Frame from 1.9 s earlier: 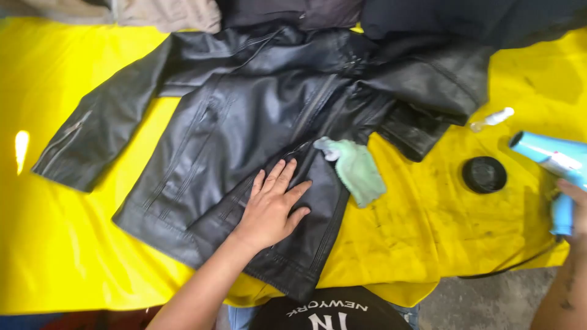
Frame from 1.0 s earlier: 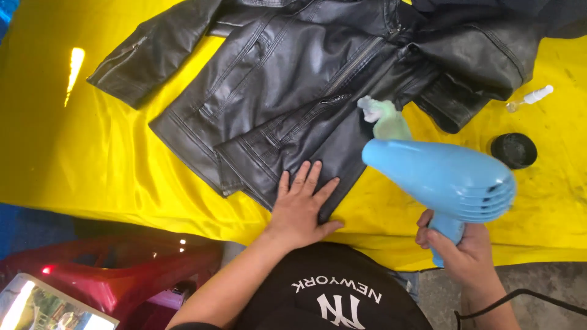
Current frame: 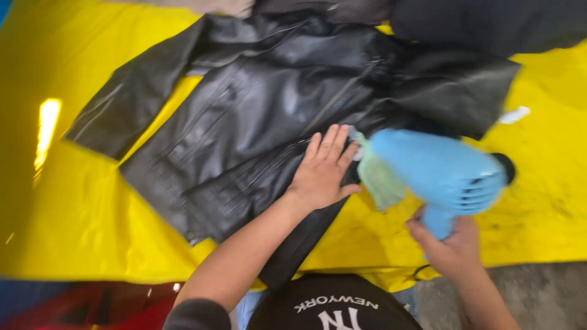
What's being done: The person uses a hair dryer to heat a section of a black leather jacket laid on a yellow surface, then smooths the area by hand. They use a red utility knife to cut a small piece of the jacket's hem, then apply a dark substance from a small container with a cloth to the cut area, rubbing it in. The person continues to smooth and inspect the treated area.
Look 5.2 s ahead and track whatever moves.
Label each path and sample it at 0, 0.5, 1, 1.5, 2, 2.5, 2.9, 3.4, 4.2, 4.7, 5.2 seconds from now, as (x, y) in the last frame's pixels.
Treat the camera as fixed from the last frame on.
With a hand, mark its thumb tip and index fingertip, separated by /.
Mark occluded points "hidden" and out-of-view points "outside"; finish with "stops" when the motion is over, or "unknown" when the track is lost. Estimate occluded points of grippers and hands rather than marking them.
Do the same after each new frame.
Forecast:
light blue hair dryer: (440, 174) (421, 158) (405, 161) (405, 167) (391, 177) (363, 225) (356, 229) (369, 201) (385, 186) (424, 167) (402, 189)
left hand: (361, 188)/(358, 141) (364, 183)/(362, 139) (334, 208)/(332, 165) (329, 210)/(323, 169) (251, 197)/(252, 175) (229, 198)/(234, 186) (220, 200)/(222, 188) (226, 201)/(228, 191) (230, 200)/(232, 191) (237, 203)/(239, 193) (242, 204)/(243, 196)
right hand: (413, 223)/(419, 220) (408, 203)/(425, 201) (397, 203)/(407, 192) (395, 211)/(400, 208) (384, 221)/(389, 213) (373, 272)/(372, 253) (366, 276)/(371, 259) (369, 250)/(380, 224) (383, 233)/(396, 205) (402, 212)/(419, 193) (398, 239)/(401, 228)

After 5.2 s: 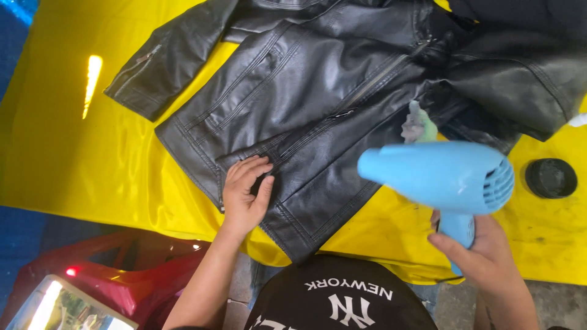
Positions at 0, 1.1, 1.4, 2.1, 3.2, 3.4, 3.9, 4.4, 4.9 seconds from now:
light blue hair dryer: (445, 182) (457, 176) (505, 154) (483, 175) (492, 141) (502, 137) (497, 136) (459, 151) (440, 167)
left hand: (271, 176)/(273, 168) (277, 184)/(277, 174) (279, 183)/(277, 173) (389, 172)/(386, 122) (273, 66)/(292, 66) stops
right hand: (432, 234)/(437, 223) (446, 231)/(450, 215) (468, 200)/(493, 176) (470, 228)/(474, 217) (475, 199)/(480, 188) (474, 189)/(485, 181) (468, 186)/(477, 178) (439, 201)/(448, 191) (438, 219)/(440, 206)

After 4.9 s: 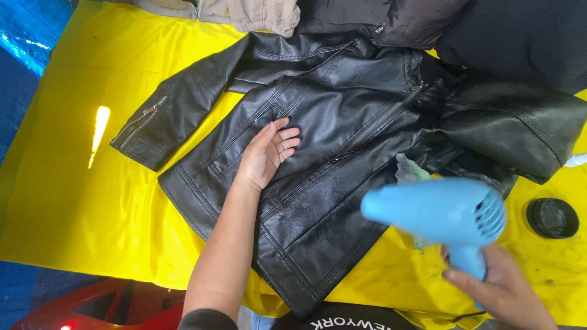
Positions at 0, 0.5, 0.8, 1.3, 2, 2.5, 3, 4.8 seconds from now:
light blue hair dryer: (442, 215) (481, 206) (521, 193) (495, 208) (475, 205) (438, 247) (386, 257) hidden
left hand: (273, 124)/(290, 120) (272, 123)/(289, 121) (272, 125)/(290, 121) (272, 125)/(289, 123) (195, 121)/(218, 112) (213, 118)/(229, 113) (216, 119)/(230, 115) (356, 262)/(349, 209)
right hand: (445, 272)/(446, 255) (466, 259)/(469, 249) (491, 245)/(496, 234) (478, 261)/(478, 251) (461, 259)/(464, 248) (443, 295)/(458, 246) (401, 308)/(397, 266) unknown

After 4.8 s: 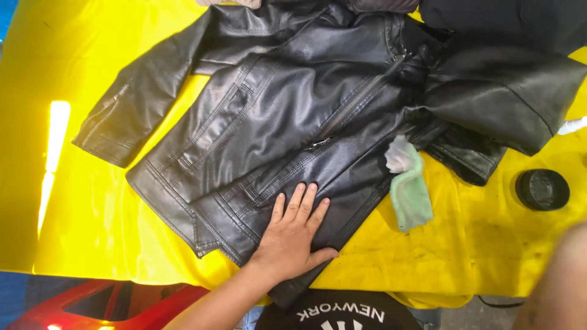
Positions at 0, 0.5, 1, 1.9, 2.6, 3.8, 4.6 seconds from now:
green and gray stained cloth: (407, 183) (407, 183) (413, 175) (439, 162) (443, 175) stops
left hand: (338, 252)/(327, 198) (310, 188)/(311, 163) (313, 192)/(311, 160) (313, 192)/(311, 160) (313, 193)/(311, 160) (238, 150)/(254, 138) (228, 149)/(252, 142)

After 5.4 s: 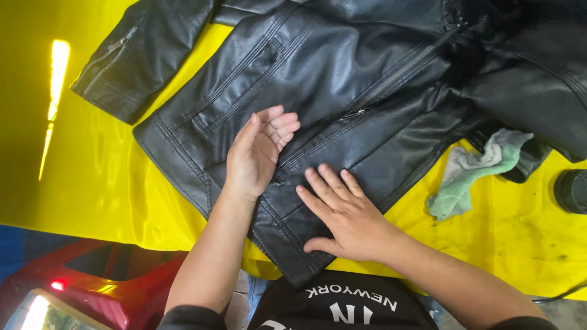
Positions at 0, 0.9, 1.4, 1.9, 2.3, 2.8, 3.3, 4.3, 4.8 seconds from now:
left hand: (253, 116)/(281, 107) (337, 192)/(331, 151) (371, 229)/(366, 170) (383, 218)/(376, 161) (401, 207)/(406, 145) (429, 178)/(440, 118) (423, 172)/(431, 119) (430, 174)/(442, 118) (427, 186)/(433, 119)
right hand: (306, 249)/(303, 186) (342, 205)/(354, 146) (374, 166)/(409, 111) (386, 151)/(418, 99) (415, 131)/(437, 92) (454, 127)/(468, 90) (446, 127)/(456, 98) (508, 130)/(465, 146) (494, 115)/(458, 119)

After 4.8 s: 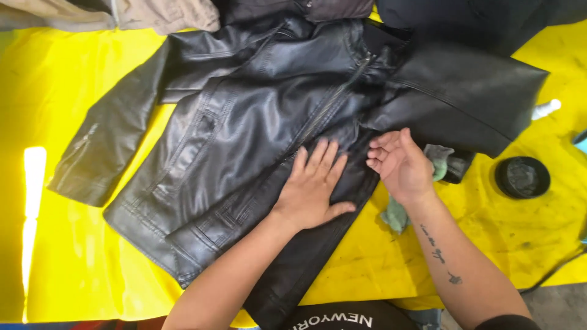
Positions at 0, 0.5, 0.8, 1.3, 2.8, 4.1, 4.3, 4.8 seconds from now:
left hand: (361, 208)/(350, 148) (362, 241)/(349, 179) (338, 248)/(326, 193) (347, 254)/(329, 191) (309, 272)/(282, 223) stops
right hand: (408, 131)/(381, 140) (404, 132)/(376, 141) (398, 131)/(372, 142) (395, 132)/(369, 143) (301, 245)/(294, 191) (303, 209)/(316, 155) (310, 196)/(326, 140) (295, 223)/(297, 166)

